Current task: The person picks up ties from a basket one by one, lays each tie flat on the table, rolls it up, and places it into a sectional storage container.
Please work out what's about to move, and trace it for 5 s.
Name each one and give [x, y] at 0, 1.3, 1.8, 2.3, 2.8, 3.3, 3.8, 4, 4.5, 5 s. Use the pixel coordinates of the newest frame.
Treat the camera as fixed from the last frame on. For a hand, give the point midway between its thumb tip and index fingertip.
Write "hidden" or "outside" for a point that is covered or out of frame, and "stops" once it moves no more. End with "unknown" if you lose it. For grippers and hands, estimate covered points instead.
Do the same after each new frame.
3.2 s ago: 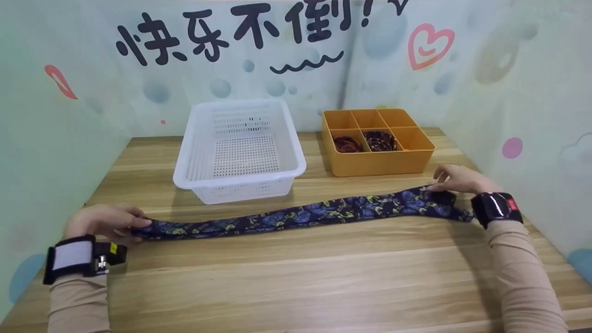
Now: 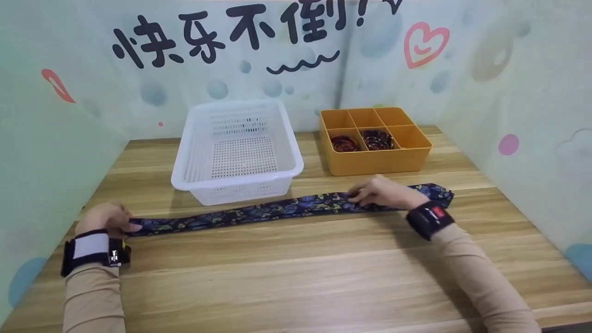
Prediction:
navy floral tie: [291, 208] [296, 208] [299, 208] [299, 207] [299, 208] [299, 209] [303, 209] [305, 208] stops
right hand: [351, 197] [433, 186] stops

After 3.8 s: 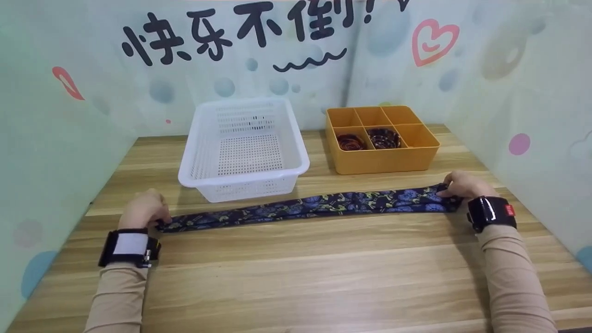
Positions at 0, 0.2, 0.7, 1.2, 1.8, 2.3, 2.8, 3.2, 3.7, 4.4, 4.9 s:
navy floral tie: [308, 206] [310, 206] [311, 206] [313, 207] [316, 206] [318, 206] [320, 205] stops
left hand: [166, 214] [175, 216] [176, 211] [174, 211] [189, 213] [190, 211] [191, 215] [195, 217] stops

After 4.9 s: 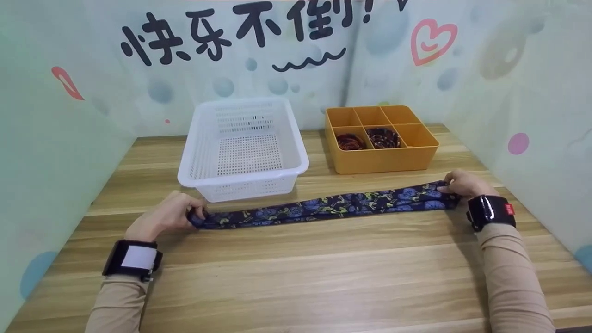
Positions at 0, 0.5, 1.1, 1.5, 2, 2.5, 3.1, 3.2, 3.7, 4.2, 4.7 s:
left hand: [198, 217] [204, 215] [207, 214] [208, 213] [210, 211] [213, 213] [221, 213] [219, 213] [222, 208] [227, 209] [229, 207]
right hand: [439, 184] [438, 186] [439, 186] [433, 179] [261, 207] [219, 215] [226, 218] [225, 217] [233, 208] [233, 208] [240, 211]

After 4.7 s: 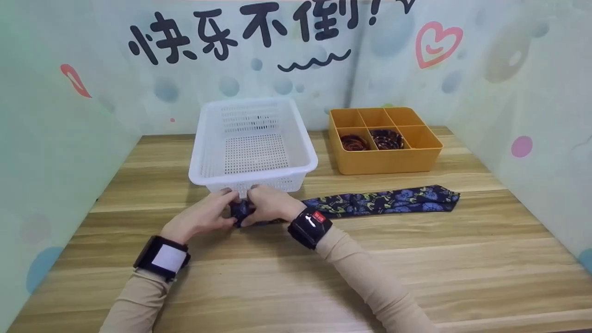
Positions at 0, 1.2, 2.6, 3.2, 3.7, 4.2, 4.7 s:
navy floral tie: [337, 205] [337, 205] [344, 205] [346, 207] [348, 205] [355, 205] [359, 203]
left hand: [235, 206] [246, 206] [247, 209] [255, 206] [256, 210] [269, 204] [275, 205]
right hand: [245, 209] [259, 210] [254, 209] [259, 206] [262, 205] [276, 204] [278, 203]

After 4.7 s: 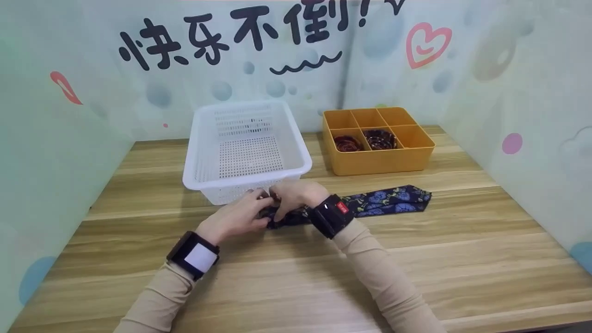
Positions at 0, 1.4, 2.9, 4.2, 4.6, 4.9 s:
navy floral tie: [353, 204] [318, 214] [326, 213] [328, 216] stops
left hand: [270, 208] [286, 205] [297, 197] [297, 204] [304, 204] [302, 207]
right hand: [273, 206] [290, 206] [302, 199] [302, 201] [308, 203] [311, 206]

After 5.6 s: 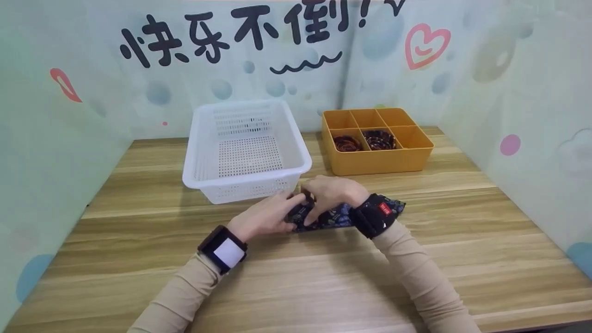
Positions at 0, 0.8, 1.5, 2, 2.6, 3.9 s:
navy floral tie: [328, 217] [320, 215] [309, 208] stops

